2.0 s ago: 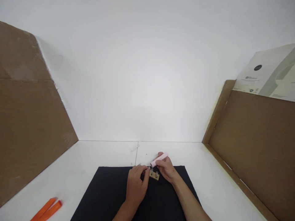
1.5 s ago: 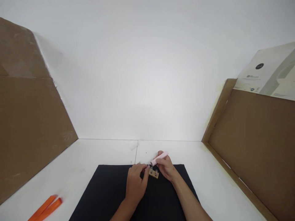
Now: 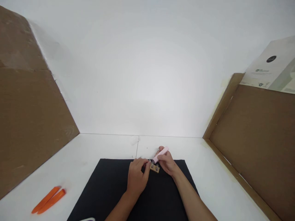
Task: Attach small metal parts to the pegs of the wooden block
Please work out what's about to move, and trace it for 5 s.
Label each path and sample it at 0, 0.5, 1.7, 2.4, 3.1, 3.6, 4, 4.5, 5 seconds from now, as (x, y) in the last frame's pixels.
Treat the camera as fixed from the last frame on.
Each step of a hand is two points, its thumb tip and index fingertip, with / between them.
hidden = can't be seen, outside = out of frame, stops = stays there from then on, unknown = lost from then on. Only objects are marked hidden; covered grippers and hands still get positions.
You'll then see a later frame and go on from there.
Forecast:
right hand: (157, 156)/(160, 150) (157, 156)/(161, 150) (157, 156)/(160, 147) (157, 151)/(162, 140) stops

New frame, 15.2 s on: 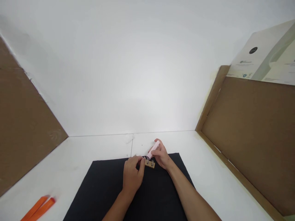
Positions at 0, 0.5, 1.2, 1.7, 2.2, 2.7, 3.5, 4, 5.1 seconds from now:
left hand: (143, 159)/(144, 162) (143, 159)/(144, 161) (143, 159)/(144, 161) (142, 157)/(143, 158) (139, 159)/(141, 160) (143, 166)/(143, 166) (146, 162)/(145, 162) (142, 163)/(142, 162) (147, 172)/(146, 177)

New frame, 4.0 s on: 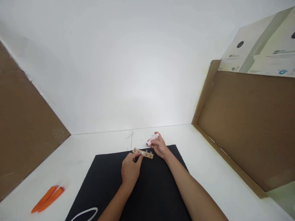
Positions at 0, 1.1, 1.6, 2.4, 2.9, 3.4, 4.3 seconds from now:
tiny silver metal part: hidden hidden hidden (146, 154) (145, 151) (143, 149) (142, 148)
left hand: (141, 154)/(141, 154) (146, 162)/(145, 167) (148, 162)/(149, 153) (147, 155)/(147, 152) (146, 153)/(146, 151) (144, 151)/(143, 149) (141, 149)/(142, 150)

